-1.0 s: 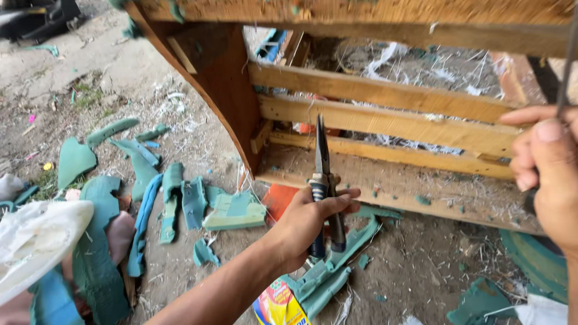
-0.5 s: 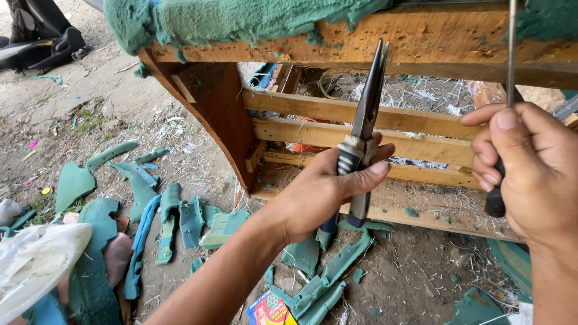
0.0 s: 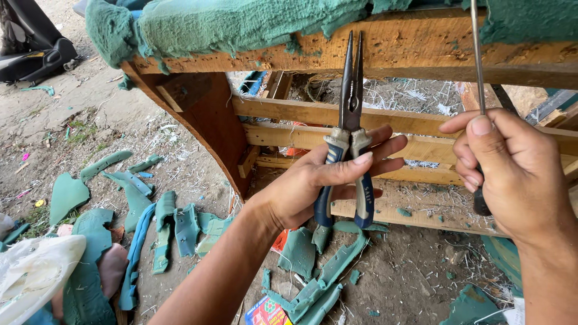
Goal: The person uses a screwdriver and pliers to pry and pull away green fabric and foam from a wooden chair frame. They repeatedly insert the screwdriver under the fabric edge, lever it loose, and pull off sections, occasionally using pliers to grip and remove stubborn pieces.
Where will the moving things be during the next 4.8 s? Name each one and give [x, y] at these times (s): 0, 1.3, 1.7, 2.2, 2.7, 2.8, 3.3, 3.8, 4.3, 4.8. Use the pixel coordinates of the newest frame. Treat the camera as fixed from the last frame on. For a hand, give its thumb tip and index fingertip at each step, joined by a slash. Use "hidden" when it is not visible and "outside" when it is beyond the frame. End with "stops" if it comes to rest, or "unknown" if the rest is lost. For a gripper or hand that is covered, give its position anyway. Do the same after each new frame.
needle-nose pliers with blue-grey handles: [349, 135] [351, 135] [327, 128] [335, 133] [324, 118] [323, 116] [335, 104] [327, 98] [316, 137] [316, 128]
long screwdriver with black handle: [481, 101] [486, 102] [482, 106] [480, 109] [477, 109] [475, 109] [477, 110] [475, 112] [425, 143] [385, 134]
left hand: [371, 158]/[388, 127] [370, 150]/[376, 126] [351, 147]/[358, 147] [357, 151]/[372, 157] [340, 125]/[351, 155] [343, 124]/[342, 157] [362, 113]/[350, 142] [346, 96]/[326, 107] [338, 147]/[342, 132] [327, 145]/[340, 123]
right hand: [474, 123]/[448, 134] [473, 122]/[449, 133] [468, 125]/[444, 136] [466, 128]/[442, 138] [466, 129]/[439, 141] [465, 128]/[438, 141] [465, 131]/[439, 144] [468, 136]/[440, 148] [424, 170]/[402, 173] [386, 152]/[377, 149]

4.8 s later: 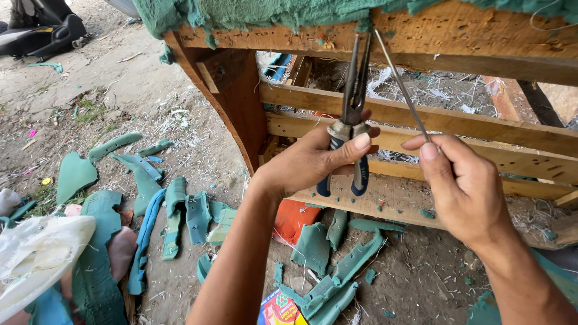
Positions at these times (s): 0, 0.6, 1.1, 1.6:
needle-nose pliers with blue-grey handles: [350, 121] [348, 117] [348, 99] [371, 101]
long screwdriver with black handle: [424, 131] [443, 132] [463, 142] [481, 150]
left hand: [366, 139]/[373, 117] [359, 140]/[380, 119] [379, 112]/[366, 141] [404, 106]/[389, 133]
right hand: [425, 150]/[411, 147] [440, 149]/[428, 147] [461, 161]/[447, 159] [476, 170]/[461, 166]

